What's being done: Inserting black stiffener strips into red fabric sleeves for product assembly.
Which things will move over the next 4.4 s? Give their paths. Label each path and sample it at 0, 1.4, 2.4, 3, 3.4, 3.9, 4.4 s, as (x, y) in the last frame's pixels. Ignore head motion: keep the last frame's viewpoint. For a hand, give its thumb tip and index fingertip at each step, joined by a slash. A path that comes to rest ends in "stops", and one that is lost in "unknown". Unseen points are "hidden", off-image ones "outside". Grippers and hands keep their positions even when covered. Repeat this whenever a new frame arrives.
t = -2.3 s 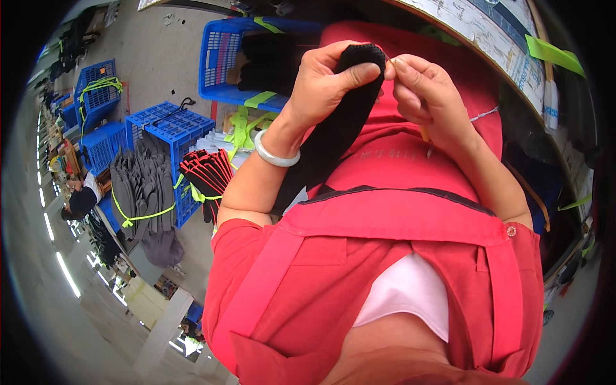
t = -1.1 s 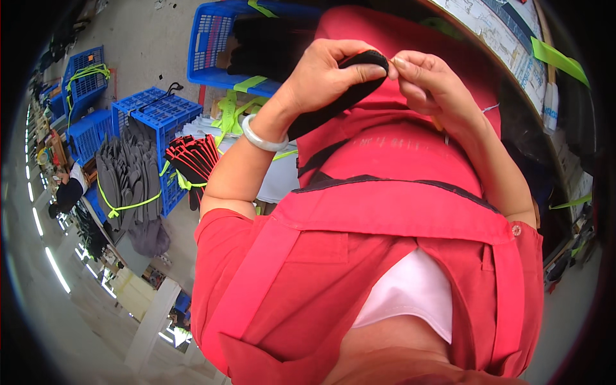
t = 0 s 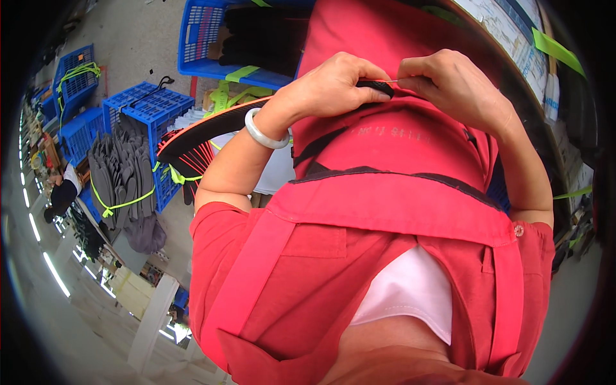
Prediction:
black padded strap with red edging: (248, 114) (316, 113) (318, 106) (326, 96) (336, 57) outside outside
yellow-handled awl: (398, 82) hidden hidden (509, 21) stops
left hand: (385, 98)/(386, 88) (372, 74)/(376, 71) (366, 46)/(371, 41) (375, 68)/(379, 59) (363, 43)/(358, 42) (314, 21)/(317, 18) (367, 50)/(363, 62)
right hand: (409, 82)/(410, 80) (400, 58)/(394, 71) (420, 34)/(412, 36) outside unknown

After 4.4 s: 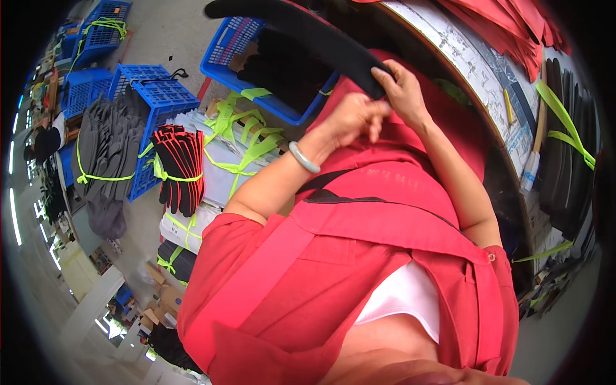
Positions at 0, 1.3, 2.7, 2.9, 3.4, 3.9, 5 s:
black padded strap with red edging: (303, 27) (312, 31) (315, 46) (310, 47) (314, 48) (326, 52) (334, 45)
left hand: (389, 109)/(382, 118) (376, 84)/(379, 83) (348, 54)/(364, 55) (345, 53)/(362, 54) (348, 55)/(364, 55) (313, 38)/(326, 38) (374, 79)/(374, 71)
right hand: (374, 71)/(375, 73) (382, 77)/(382, 84) (390, 85)/(387, 79) (393, 84)/(387, 76) (390, 80)/(385, 73) (404, 95)/(398, 91) (395, 101)/(391, 104)

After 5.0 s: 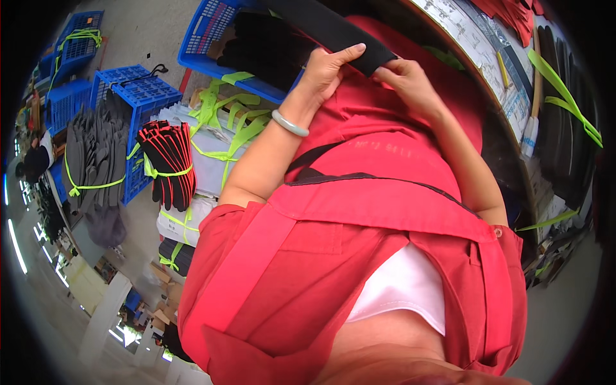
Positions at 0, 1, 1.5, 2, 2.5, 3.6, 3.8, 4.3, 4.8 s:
black padded strap with red edging: (308, 15) (294, 12) (278, 20) outside (392, 40) (466, 43) outside outside (290, 20)
left hand: (356, 46)/(354, 38) (358, 60)/(360, 50) (359, 75)/(364, 64) unknown
right hand: (380, 67)/(377, 70) (359, 44)/(360, 48) (382, 36)/(381, 36) unknown

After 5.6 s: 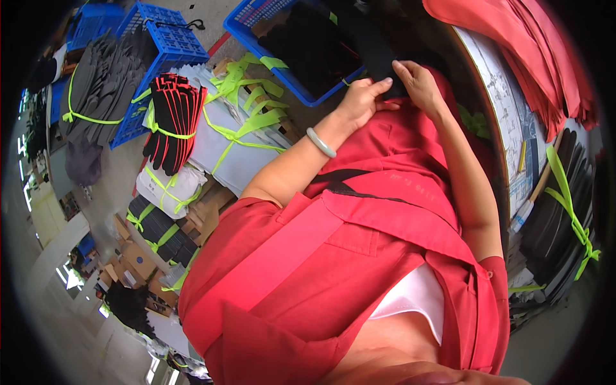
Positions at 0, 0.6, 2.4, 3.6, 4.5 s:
black padded strap with red edging: (366, 38) (308, 40) hidden hidden hidden
red and black fabric sleeve: hidden hidden (483, 134) (469, 123) (470, 126)
dark gray foam stiffener strip: hidden hidden hidden (564, 197) (487, 181)
left hand: (388, 79)/(394, 80) (328, 95)/(327, 98) (465, 35)/(473, 36) (461, 43)/(465, 42) (469, 39)/(479, 45)
right hand: (396, 64)/(399, 69) (395, 80)/(392, 76) (484, 190)/(482, 183) (521, 254)/(530, 249) (481, 118)/(491, 104)

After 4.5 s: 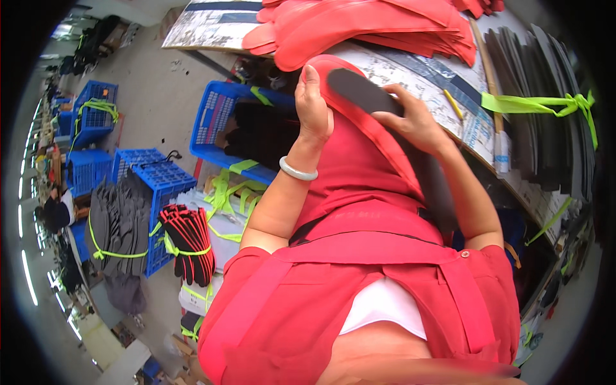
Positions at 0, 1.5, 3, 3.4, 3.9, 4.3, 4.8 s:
red and black fabric sleeve: (371, 130) (347, 98) (359, 103) (355, 99) (307, 85) (269, 115) (290, 119)
dark gray foam stiffener strip: (424, 159) (403, 174) (403, 168) (397, 167) (376, 176) (379, 168) (384, 169)
left hand: (313, 68)/(329, 61) (324, 94)/(338, 96) (336, 117)/(340, 116) (347, 115)/(347, 113) (311, 148)/(317, 105) (316, 94)/(336, 91) (314, 91)/(325, 91)
right hand: (375, 115)/(380, 94) (342, 119)/(344, 111) (366, 119)/(364, 120) (353, 118)/(353, 112) (329, 105)/(319, 93) (321, 96)/(331, 59) (331, 109)/(333, 83)

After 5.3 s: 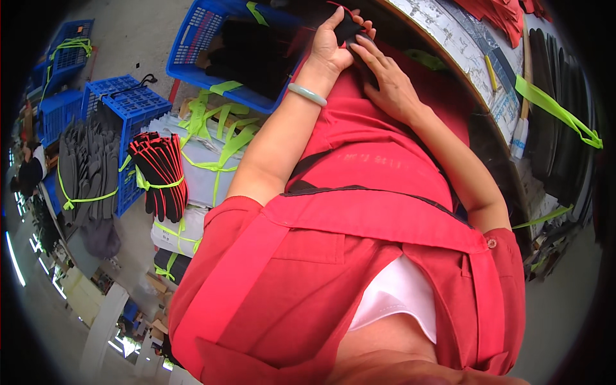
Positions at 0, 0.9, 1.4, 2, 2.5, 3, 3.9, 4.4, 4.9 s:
red and black fabric sleeve: (313, 21) (321, 23) (316, 26) (323, 22) (329, 20) (322, 19) (326, 22) (325, 23) (344, 31)
dark gray foam stiffener strip: (371, 77) (400, 111) (396, 115) (408, 125) (398, 105) (366, 79) (395, 105) (376, 86) (391, 102)
left hand: (336, 8)/(354, 15) (359, 20)/(360, 22) (352, 18)/(362, 24) (348, 16)/(361, 24) (345, 14)/(362, 21) (350, 19)/(359, 22) (355, 24)/(361, 28) (355, 26)/(357, 24) (353, 18)/(354, 24)
right hand: (368, 79)/(352, 44) (360, 68)/(356, 53) (366, 73)/(356, 54) (368, 78)/(358, 55) (364, 70)/(352, 46) (363, 83)/(351, 51) (364, 68)/(351, 43) (366, 78)/(354, 53) (363, 69)/(355, 50)

